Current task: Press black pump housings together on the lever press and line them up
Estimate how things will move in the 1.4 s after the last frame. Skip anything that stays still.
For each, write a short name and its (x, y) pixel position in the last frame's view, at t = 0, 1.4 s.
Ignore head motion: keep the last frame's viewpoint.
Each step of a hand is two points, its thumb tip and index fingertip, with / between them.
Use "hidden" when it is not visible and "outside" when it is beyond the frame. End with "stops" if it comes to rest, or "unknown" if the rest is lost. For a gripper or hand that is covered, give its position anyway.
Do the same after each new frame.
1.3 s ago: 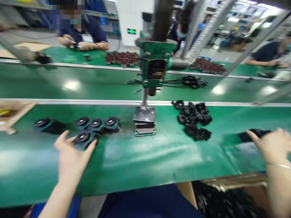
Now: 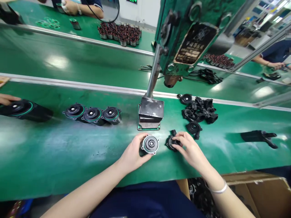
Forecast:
black pump housing with green seal ring: (150, 145) (143, 147)
black pump cover with spout: (173, 142) (146, 143)
right hand: (175, 144)/(174, 138) (146, 147)/(152, 141)

